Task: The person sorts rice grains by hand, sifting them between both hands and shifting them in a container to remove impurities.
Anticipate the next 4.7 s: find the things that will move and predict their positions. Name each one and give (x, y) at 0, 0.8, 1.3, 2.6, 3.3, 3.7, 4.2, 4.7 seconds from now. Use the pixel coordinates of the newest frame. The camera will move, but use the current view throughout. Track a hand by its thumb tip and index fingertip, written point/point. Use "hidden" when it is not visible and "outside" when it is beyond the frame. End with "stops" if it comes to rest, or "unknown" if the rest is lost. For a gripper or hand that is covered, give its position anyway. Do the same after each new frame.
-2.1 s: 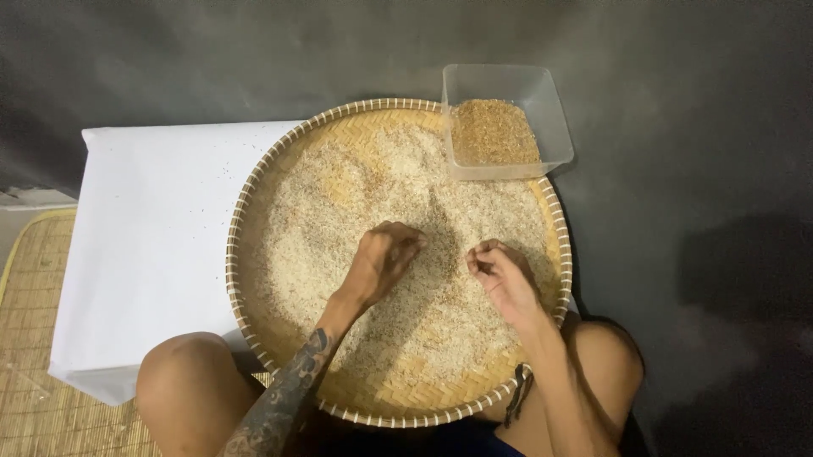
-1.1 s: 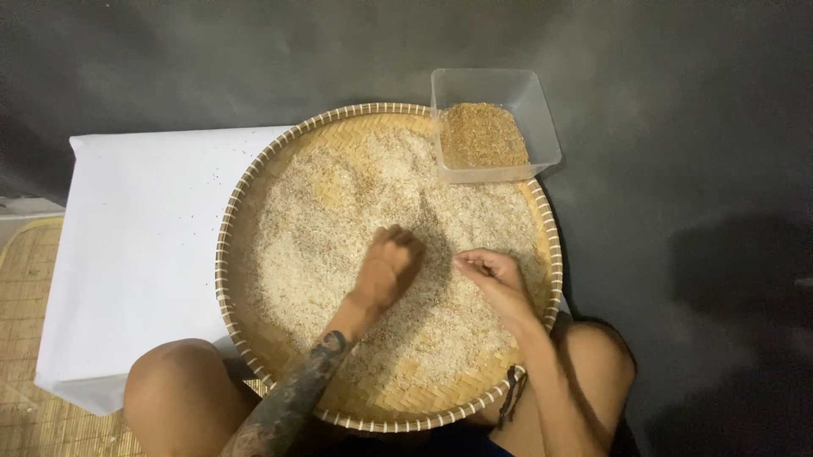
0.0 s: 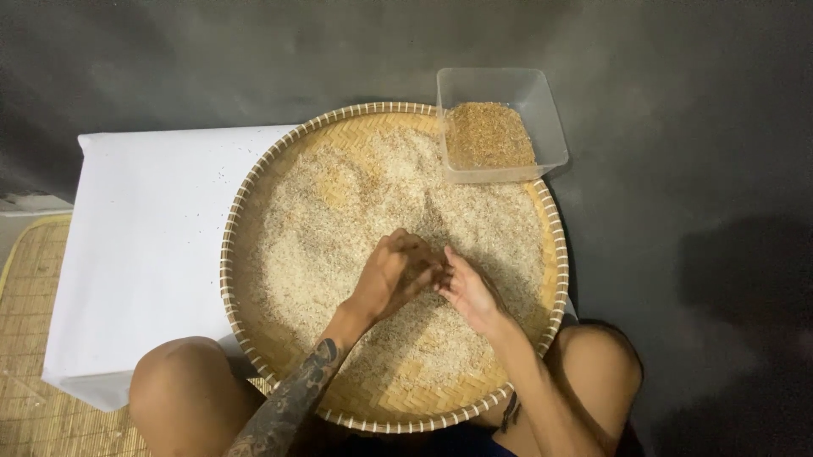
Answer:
left hand: (435, 270)/(433, 270) (441, 267)/(443, 265) (399, 256)/(409, 249) (426, 244)/(435, 235) (424, 228)/(428, 226) (428, 210)/(430, 214) (371, 231)/(372, 229) (407, 230)/(411, 227)
right hand: (447, 248)/(434, 260) (466, 269)/(460, 268) (461, 233)/(448, 228) (452, 233)/(448, 236) (467, 231)/(459, 228) (465, 230)/(468, 227) (451, 233)/(451, 232) (443, 228)/(445, 241)

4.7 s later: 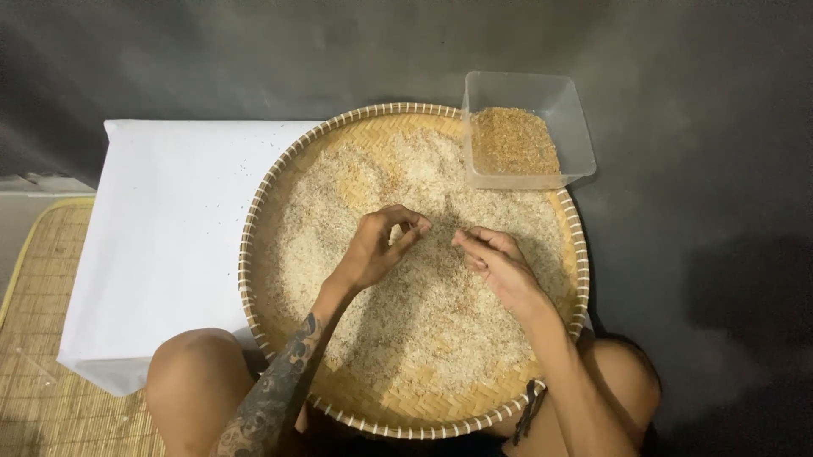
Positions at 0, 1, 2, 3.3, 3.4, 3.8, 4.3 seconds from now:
left hand: (424, 230)/(428, 227) (415, 238)/(418, 240) (423, 238)/(426, 238) (437, 252)/(436, 256) (428, 249)/(426, 252) (439, 248)/(438, 254) (436, 243)/(443, 232)
right hand: (461, 230)/(462, 242) (473, 266)/(469, 259) (468, 227)/(463, 225) (474, 239)/(469, 236) (470, 244)/(462, 238) (477, 233)/(479, 230) (486, 224)/(477, 229)

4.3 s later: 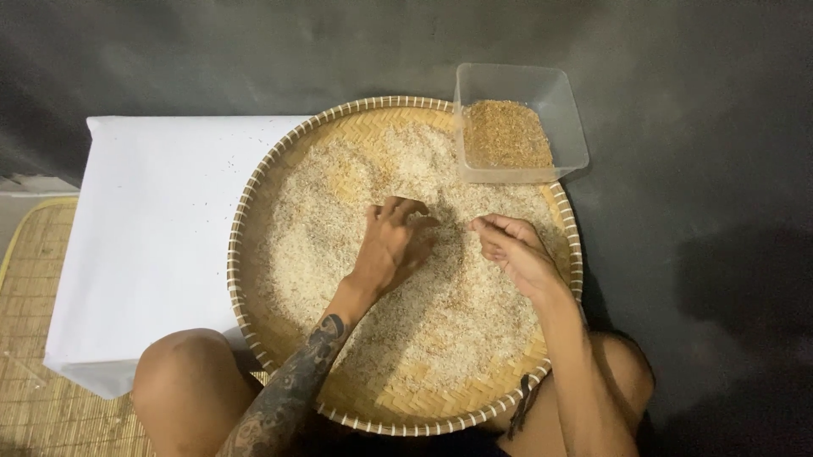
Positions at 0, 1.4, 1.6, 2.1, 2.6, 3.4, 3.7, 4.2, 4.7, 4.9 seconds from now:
left hand: (430, 242)/(437, 230) (453, 239)/(457, 235) (447, 237)/(450, 234) (434, 250)/(437, 250) (426, 237)/(434, 232) (457, 240)/(464, 235) (455, 243)/(462, 233) (443, 284)/(458, 244) (439, 264)/(442, 226) (445, 247)/(445, 211)
right hand: (480, 222)/(471, 227) (476, 234)/(469, 237) (464, 251)/(466, 243) (471, 260)/(463, 259) (479, 235)/(469, 239) (468, 243)/(464, 246) (477, 233)/(471, 239) (504, 190)/(497, 210) (502, 146)/(501, 154) (507, 151)/(507, 144)

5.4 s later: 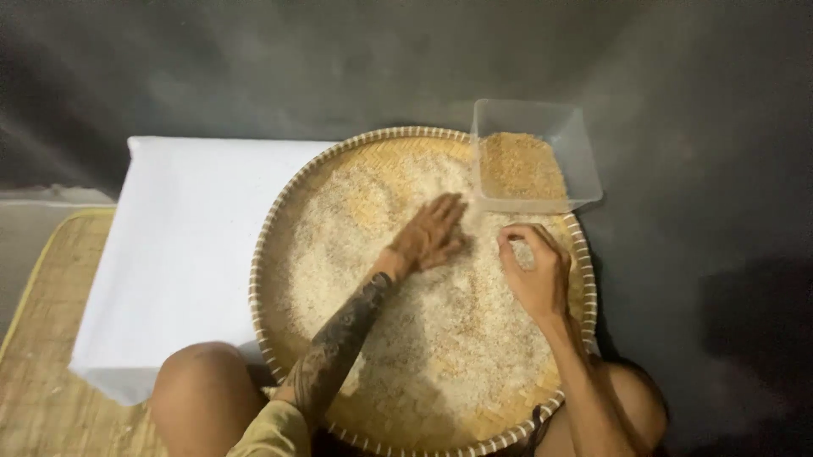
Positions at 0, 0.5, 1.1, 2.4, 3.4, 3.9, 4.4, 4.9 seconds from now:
handful of white rice: hidden hidden hidden (402, 227) (451, 174) (450, 177) (454, 179) hidden
left hand: (464, 247)/(467, 203) (487, 302)/(498, 262) (366, 198)/(375, 182) (385, 205)/(401, 193) (411, 160)/(446, 128) (419, 155)/(451, 122) (427, 160)/(458, 127) (445, 241)/(449, 223)
right hand: (501, 239)/(501, 234) (484, 236)/(479, 233) (384, 225)/(376, 218) (408, 191)/(391, 183) (490, 160)/(485, 142) (467, 167)/(471, 151) (446, 179)/(447, 165) (442, 247)/(436, 237)

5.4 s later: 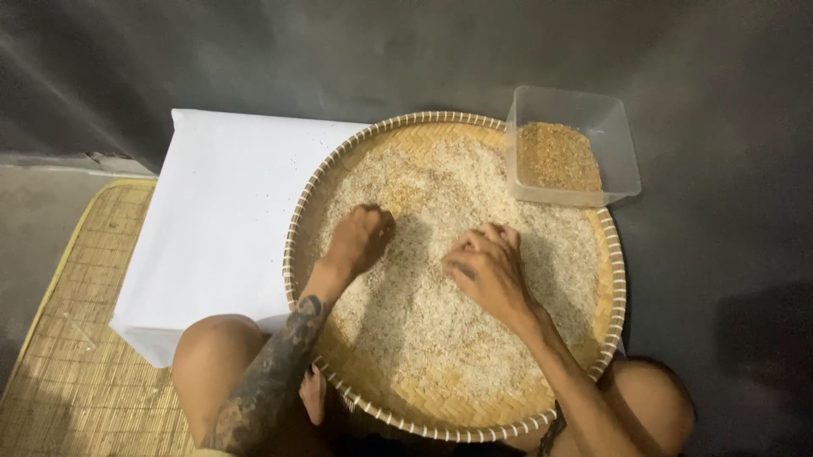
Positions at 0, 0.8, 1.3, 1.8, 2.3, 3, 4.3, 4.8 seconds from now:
left hand: (389, 230)/(391, 230) (412, 251)/(416, 249) (417, 256)/(421, 250) (443, 246)/(445, 224) (425, 248)/(430, 216) (508, 299)/(507, 297) (477, 273)/(478, 274) (480, 256)/(484, 251)
right hand: (450, 269)/(446, 265) (465, 258)/(454, 259) (481, 245)/(479, 247) (492, 252)/(482, 246) (496, 252)/(489, 249) (521, 311)/(523, 319) (545, 286)/(545, 284) (551, 297)/(546, 294)

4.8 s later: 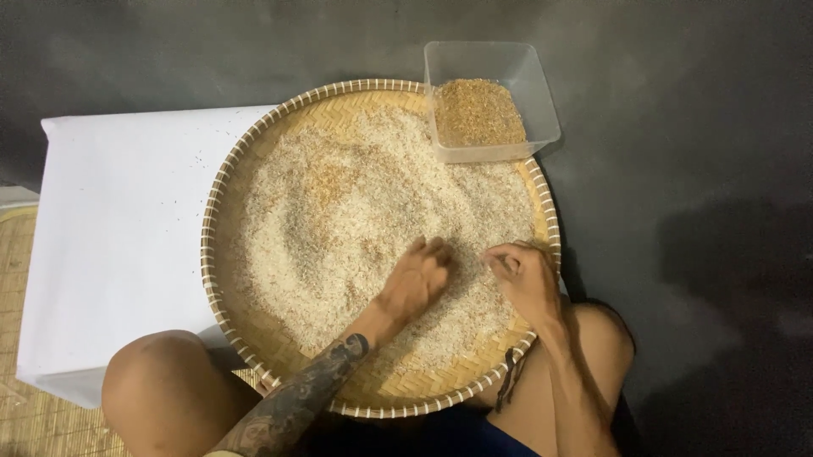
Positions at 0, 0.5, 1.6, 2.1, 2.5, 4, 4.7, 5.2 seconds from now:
handful of white rice: hidden hidden hidden (469, 232) (451, 237) (385, 179) hidden hidden
left hand: (417, 235)/(419, 230) (414, 249)/(421, 241) (463, 232)/(468, 206) (444, 216)/(462, 198) (416, 227)/(441, 203) (350, 161)/(377, 124) (369, 203)/(378, 187) (350, 210)/(357, 198)
right hand: (489, 264)/(484, 262) (509, 209)/(484, 216) (495, 236)/(516, 216) (496, 219)/(490, 200) (484, 231)/(472, 216) (395, 162)/(392, 155) (375, 211)/(364, 199) (423, 220)/(413, 215)

